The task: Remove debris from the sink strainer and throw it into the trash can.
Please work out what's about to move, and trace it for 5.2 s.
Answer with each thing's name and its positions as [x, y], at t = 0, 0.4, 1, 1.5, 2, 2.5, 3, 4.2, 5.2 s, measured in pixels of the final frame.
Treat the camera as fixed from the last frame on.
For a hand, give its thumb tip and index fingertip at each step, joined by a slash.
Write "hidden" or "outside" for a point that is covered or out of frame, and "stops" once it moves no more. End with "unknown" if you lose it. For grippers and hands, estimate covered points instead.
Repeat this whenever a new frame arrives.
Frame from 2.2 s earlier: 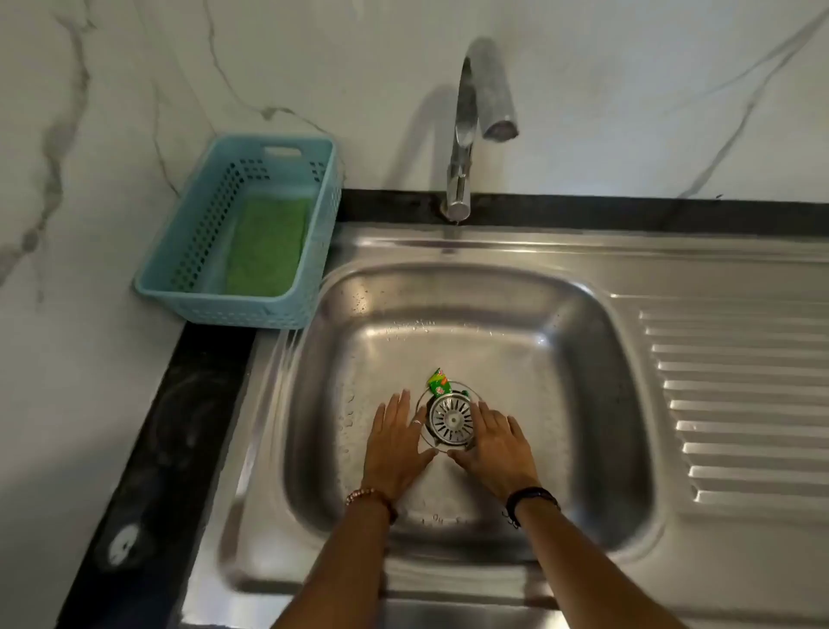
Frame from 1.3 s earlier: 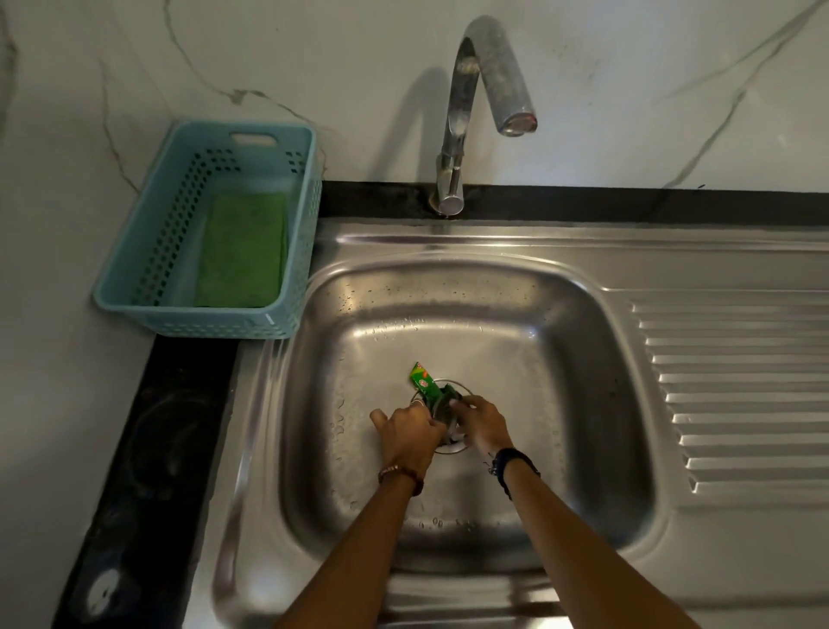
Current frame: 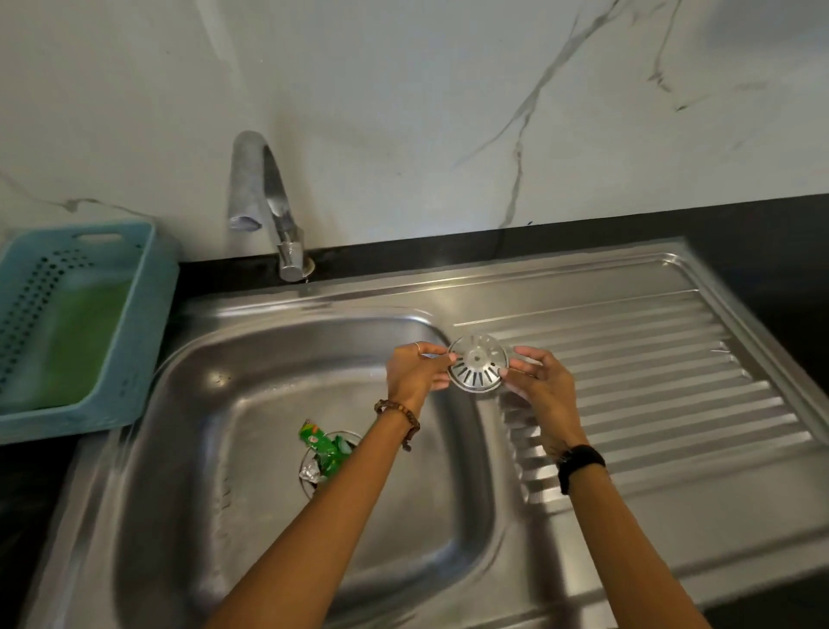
round metal sink strainer: [478, 362] [498, 332] stops
long green and orange wrapper: [321, 444] [321, 444] [321, 444] [325, 453] [315, 449] outside outside hidden hidden
left hand: [454, 357]/[447, 353] [476, 331]/[466, 330] [347, 417]/[347, 418] [311, 442]/[316, 426] [297, 447]/[293, 446] outside outside outside [294, 472]/[295, 473]
right hand: [501, 373]/[511, 352] [525, 332]/[531, 313] [373, 425]/[369, 419] [337, 474]/[353, 478] [342, 460]/[342, 470] outside outside outside [353, 446]/[353, 456]

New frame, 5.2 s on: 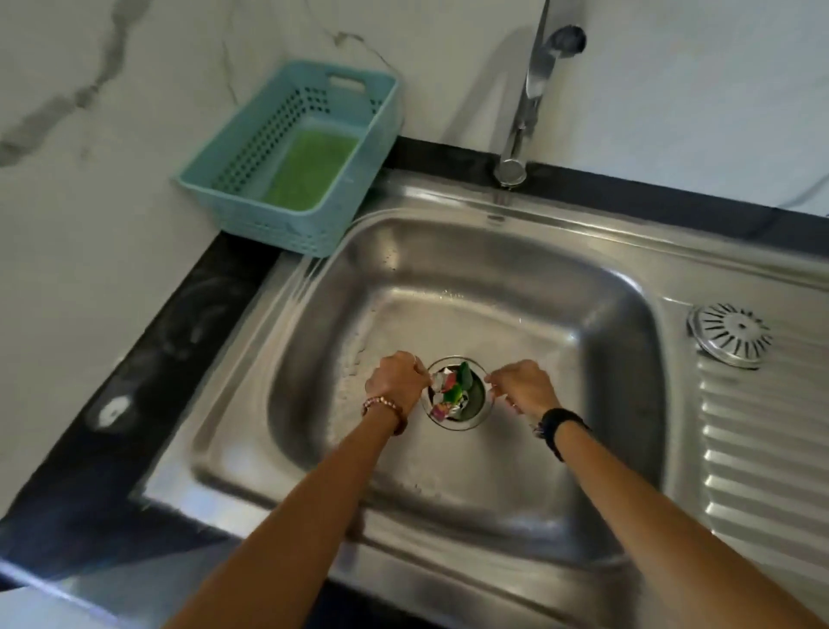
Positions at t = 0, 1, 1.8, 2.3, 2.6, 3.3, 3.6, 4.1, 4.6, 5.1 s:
red and white wrapper scrap: [447, 381] [422, 360] outside outside outside stops
green and white wrapper scrap: [464, 376] [441, 342] outside outside hidden hidden hidden hidden hidden hidden
crumpled green and silver wrapper: [448, 402] [448, 402] [448, 402] [448, 402] [448, 402] [448, 402] [448, 402] [456, 395] [464, 393] outside
left hand: [427, 374]/[426, 376] [404, 351]/[408, 351] outside outside outside [126, 612]/outside [415, 376]/[418, 396] [441, 384]/[430, 387] [437, 386]/[435, 399] outside
right hand: [491, 379]/[485, 388] [449, 349]/[440, 359] outside outside outside [151, 600]/outside [460, 370]/[447, 381] [471, 390]/[475, 394] [481, 389]/[479, 405] outside

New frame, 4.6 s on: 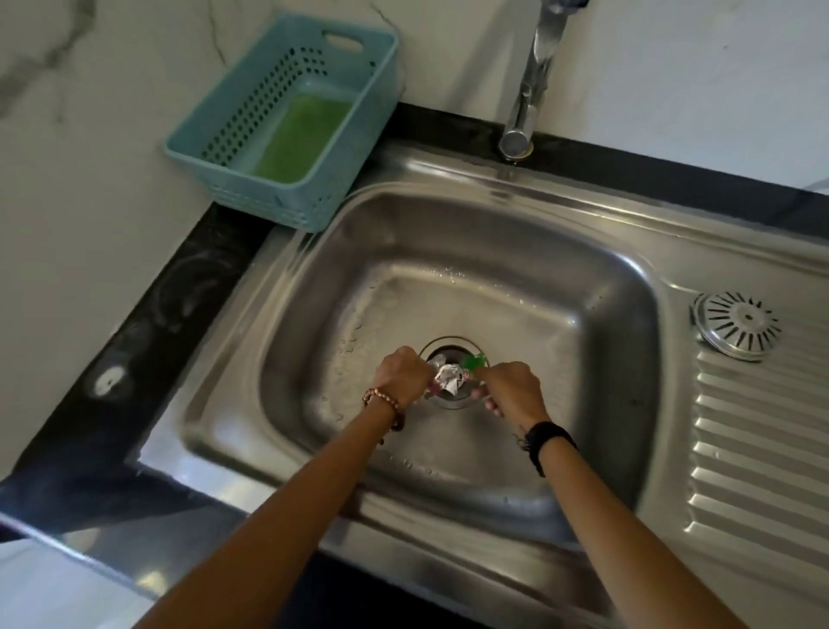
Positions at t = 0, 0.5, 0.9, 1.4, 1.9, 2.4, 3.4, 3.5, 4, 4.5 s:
crumpled green and silver wrapper: [457, 374] [164, 584] outside outside hidden hidden hidden hidden hidden hidden
small orange wrapper scrap: hidden hidden hidden hidden hidden hidden hidden [439, 373] [410, 359] [395, 379]
small green wrapper scrap: hidden [304, 514] hidden hidden hidden hidden hidden [448, 373] [460, 357] [435, 371]
left hand: [431, 365]/[428, 378] [114, 595]/[130, 600] outside outside outside [228, 554]/outside [432, 363]/[427, 360] [435, 360]/[425, 359] [401, 357]/[398, 359] [389, 382]/[382, 380]
right hand: [474, 370]/[471, 386] [189, 594]/outside outside outside outside [257, 543]/[235, 603] [444, 371]/[447, 349] [446, 370]/[449, 352] [442, 364]/[448, 357] [434, 377]/[437, 385]

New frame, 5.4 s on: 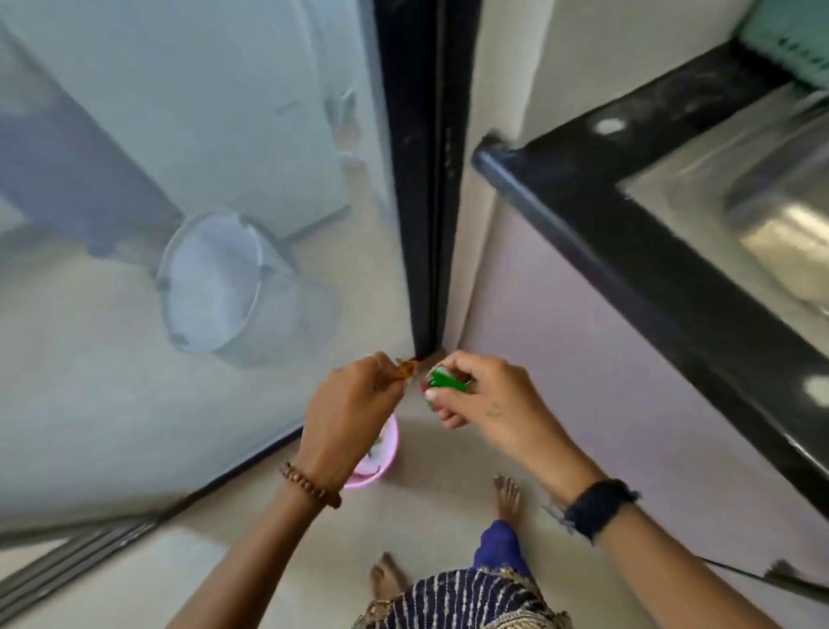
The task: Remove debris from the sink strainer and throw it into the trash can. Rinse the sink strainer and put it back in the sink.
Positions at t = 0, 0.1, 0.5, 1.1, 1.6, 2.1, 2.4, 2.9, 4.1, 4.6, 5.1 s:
small orange wrapper scrap: [407, 370] [366, 390] [348, 435] [343, 437] hidden hidden hidden hidden hidden hidden hidden
small green wrapper scrap: [446, 380] [402, 399] [373, 431] [361, 429] [353, 429] hidden hidden hidden hidden hidden hidden
left hand: [407, 379]/[401, 382] [367, 402]/[370, 405] [347, 444]/[351, 445] [349, 443]/[347, 432] [329, 401]/[334, 411] [543, 247]/[536, 327] outside outside outside outside outside
right hand: [426, 394]/[426, 391] [390, 409]/[391, 408] [373, 436]/[369, 430] [370, 428]/[364, 426] [358, 400]/[352, 400] [587, 279]/[589, 285] outside outside outside outside outside

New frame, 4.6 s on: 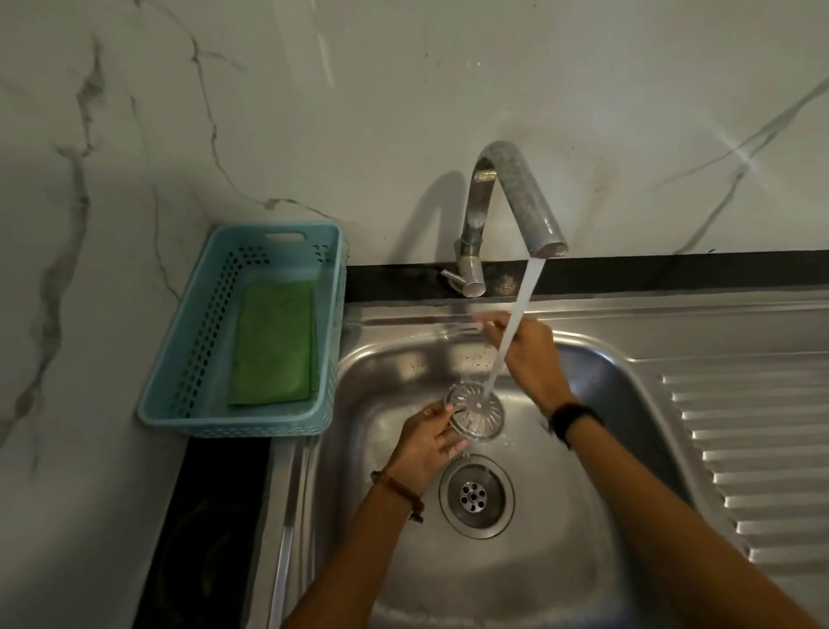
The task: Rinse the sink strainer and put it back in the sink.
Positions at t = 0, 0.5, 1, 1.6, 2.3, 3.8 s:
round metal sink strainer: [475, 410] [464, 422] [469, 424] [489, 416] [481, 431] [474, 503]
left hand: [454, 412]/[458, 406] [442, 414]/[451, 408] [450, 428]/[455, 416] [470, 428]/[470, 416] [465, 421]/[465, 413] [442, 513]/[450, 510]
right hand: [483, 325]/[474, 321] [484, 407]/[482, 425] [492, 412]/[485, 401] [507, 328]/[495, 315] [496, 383]/[483, 340] [475, 495]/[477, 480]

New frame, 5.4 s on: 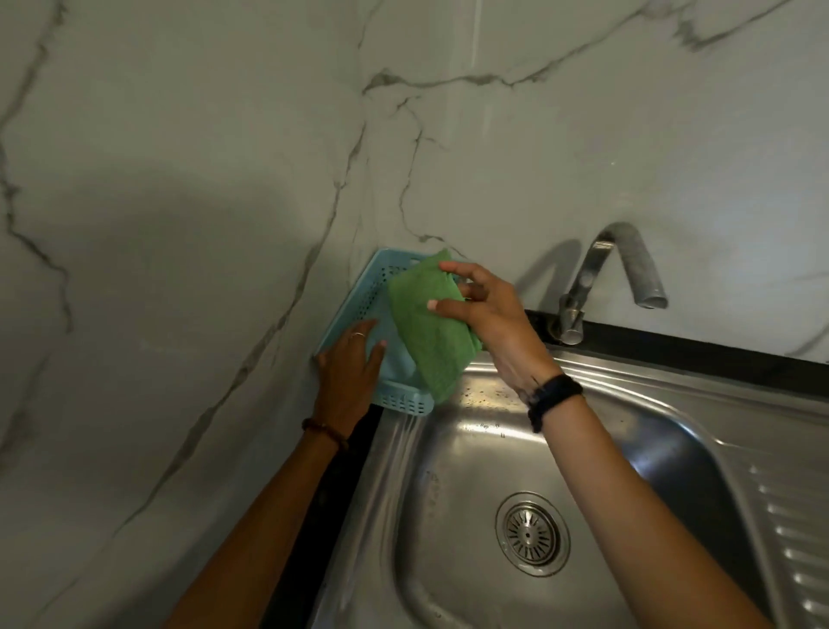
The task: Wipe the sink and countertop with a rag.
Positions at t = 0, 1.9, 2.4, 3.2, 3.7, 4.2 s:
green cleaning rag: [433, 322] [519, 344] [457, 376] [540, 372] [593, 384] [559, 375]
light blue plastic basket: [386, 332] [394, 319] [400, 317] [399, 325] stops
left hand: [383, 339]/[379, 319] [432, 390]/[422, 374] [435, 385]/[427, 379] [426, 404]/[417, 390] [528, 394]/[530, 352] [470, 395]/[472, 336]
right hand: [426, 305]/[434, 264] [494, 367]/[503, 346] [405, 403]/[418, 386] [538, 396]/[523, 352] [567, 400]/[569, 364] [556, 394]/[542, 357]

